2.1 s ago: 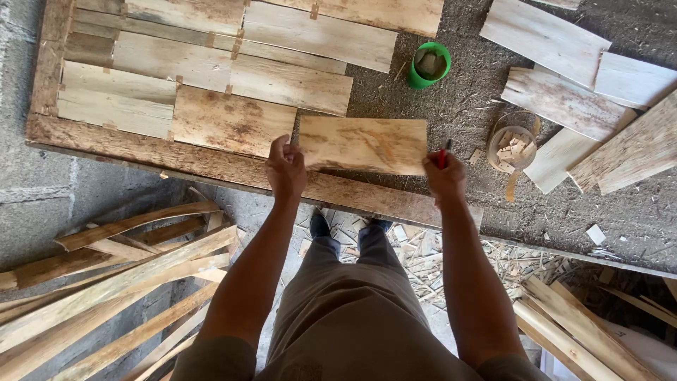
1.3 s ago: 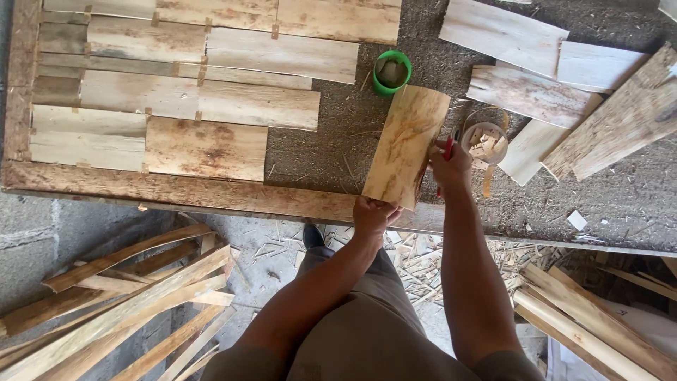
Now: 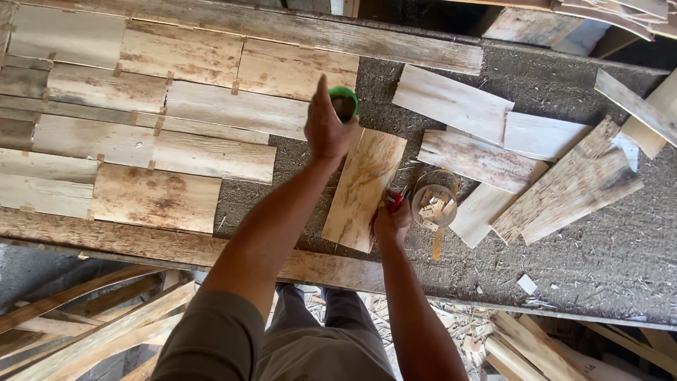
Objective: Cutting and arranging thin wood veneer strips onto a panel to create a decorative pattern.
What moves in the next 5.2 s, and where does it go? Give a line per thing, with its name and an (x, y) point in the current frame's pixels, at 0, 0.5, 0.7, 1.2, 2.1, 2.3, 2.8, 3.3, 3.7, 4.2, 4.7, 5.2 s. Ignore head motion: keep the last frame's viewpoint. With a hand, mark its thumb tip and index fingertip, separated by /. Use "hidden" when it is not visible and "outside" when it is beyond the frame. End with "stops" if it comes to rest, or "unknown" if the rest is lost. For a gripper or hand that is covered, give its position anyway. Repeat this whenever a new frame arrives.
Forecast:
wide veneer piece with orange streak: (365, 188) (358, 190) (357, 188) (355, 185) (350, 180) stops
red utility knife: (398, 202) (391, 198) (388, 195) (395, 197) (379, 157) (376, 149) (375, 148) (375, 146) (374, 148) (374, 152) (374, 163) (373, 170)
green plastic cup: (342, 106) (323, 77) (323, 76) (315, 78) stops
left hand: (359, 116)/(323, 74) (337, 92)/(302, 45) (337, 94)/(305, 45) (364, 178)/(363, 163) (355, 216)/(365, 172) stops
right hand: (383, 201)/(390, 194) (379, 199)/(385, 190) (378, 197)/(385, 191) (385, 201)/(390, 199) (382, 181)/(385, 154) (375, 175)/(385, 140) (360, 181)/(383, 141) (369, 176)/(379, 140) (370, 175)/(379, 143) (382, 178)/(379, 148) (383, 182)/(380, 156) (383, 196)/(379, 165)

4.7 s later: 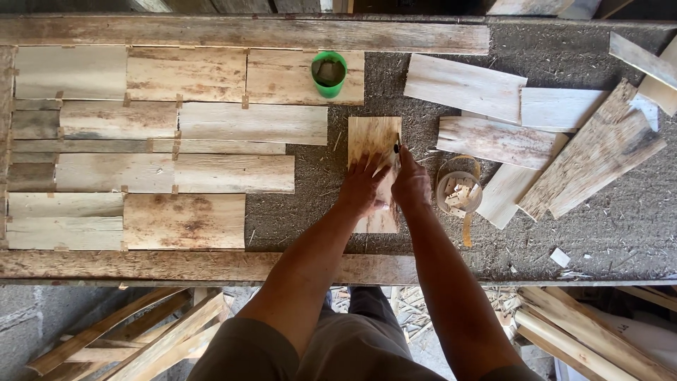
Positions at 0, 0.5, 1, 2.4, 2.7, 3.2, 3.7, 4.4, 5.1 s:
red utility knife: (398, 151) (398, 159) (399, 182) (400, 228) (399, 237) (407, 255) (404, 144) (399, 135) (398, 139)
left hand: (385, 209)/(391, 160) (385, 209)/(390, 161) (386, 209)/(391, 162) (390, 207)/(390, 162) (395, 220)/(388, 160) (387, 219)/(387, 160) stops
right hand: (410, 169)/(403, 143) (411, 184)/(403, 153) (408, 200)/(402, 174) (410, 251)/(408, 225) (410, 261)/(406, 231) (415, 270)/(411, 247) (409, 153)/(405, 136) (409, 149)/(405, 126) (404, 158)/(401, 133)

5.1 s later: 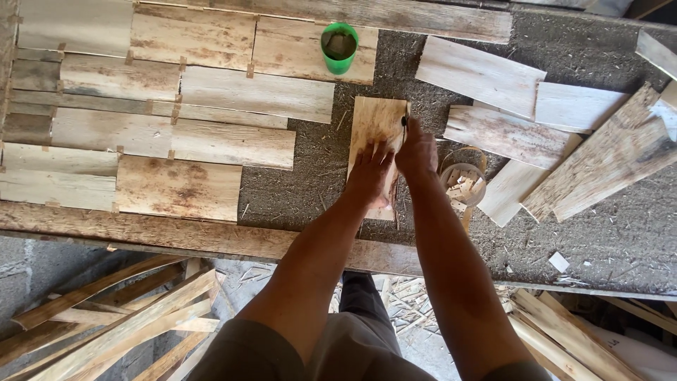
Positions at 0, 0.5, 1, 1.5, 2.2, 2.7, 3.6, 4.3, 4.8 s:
wide veneer piece with orange streak: (377, 157) (376, 156) (375, 155) (375, 156) (378, 152) (376, 160) (373, 159) (362, 147) (283, 172)
red utility knife: (405, 126) (400, 160) (429, 131) (431, 120) (416, 197) (406, 202) (624, 359) (432, 200) (405, 158)
thin veneer sliver: hidden (403, 141) (403, 141) (406, 124) (398, 194) (391, 214) (603, 316) hidden hidden
left hand: (386, 209)/(392, 147) (384, 205)/(390, 146) (383, 205)/(388, 146) (381, 206)/(389, 146) (383, 206)/(382, 155) (357, 211)/(336, 195) (359, 212)/(360, 216) (340, 198)/(335, 192) (231, 200)/(229, 194)
right hand: (409, 147)/(409, 120) (410, 177)/(405, 152) (424, 156)/(414, 141) (414, 141)/(423, 138) (413, 211)/(409, 206) (404, 222)/(403, 215) (606, 329)/(613, 339) (428, 208)/(433, 199) (405, 182)/(420, 150)

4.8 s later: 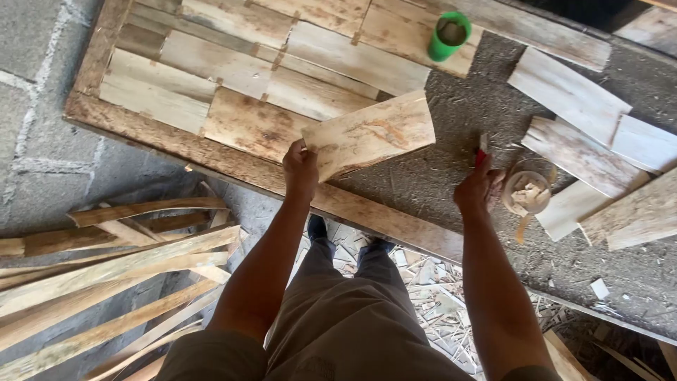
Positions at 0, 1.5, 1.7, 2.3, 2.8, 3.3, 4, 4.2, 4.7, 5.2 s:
wide veneer piece with orange streak: (370, 135) (387, 166) (386, 166) (387, 164) (385, 161) (385, 161) (385, 163) (384, 163) (382, 162) (375, 160)
red utility knife: (481, 156) (486, 171) stops
left hand: (315, 147)/(313, 142) (312, 171)/(313, 147) stops
right hand: (472, 179)/(496, 152) (427, 176)/(436, 174) (425, 176)/(433, 176) (427, 174)/(436, 172) (425, 175)/(439, 171) (421, 175)/(436, 171) (422, 178)/(437, 173) (423, 179)/(436, 171) (424, 179)/(425, 175) (372, 191)/(396, 170)

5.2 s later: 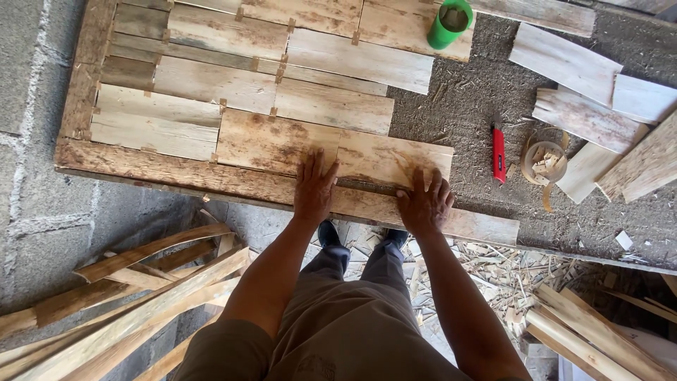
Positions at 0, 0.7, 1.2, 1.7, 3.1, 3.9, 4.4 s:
left hand: (335, 179)/(337, 160) (341, 185)/(337, 160) (373, 207)/(367, 179) (387, 208)/(390, 183) (420, 190)/(404, 175) (421, 191)/(407, 179) (421, 192)/(404, 183)
right hand: (399, 191)/(420, 167) (398, 193)/(421, 169) (398, 194)/(421, 170) (400, 195)/(423, 169) (535, 119)/(544, 99) outside outside

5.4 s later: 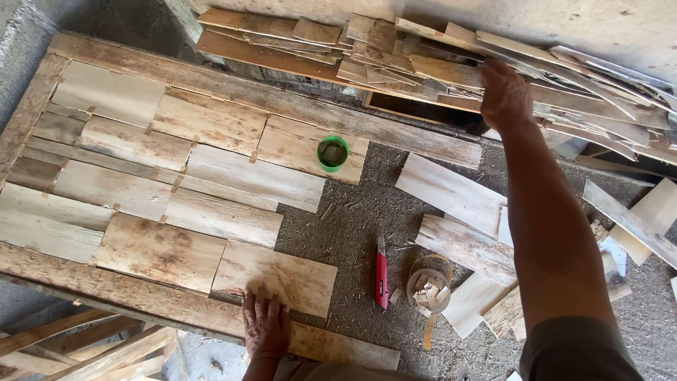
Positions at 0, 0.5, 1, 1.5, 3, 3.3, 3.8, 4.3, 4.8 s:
long narrow dark-streaked veneer strip: hidden hidden hidden (415, 43) (479, 12) (547, 3) (562, 66) (434, 193) (416, 200)
brown veneer strip with dark knot: (450, 40) (457, 38) (458, 39) (425, 34) (440, 30) (419, 57) stops
right hand: (491, 84)/(475, 73) (472, 88)/(459, 61) (462, 78)/(459, 64) (437, 74)/(422, 56) (515, 44)/(501, 25) outside outside/(656, 56) (450, 197)/(460, 193) (414, 212)/(417, 197)

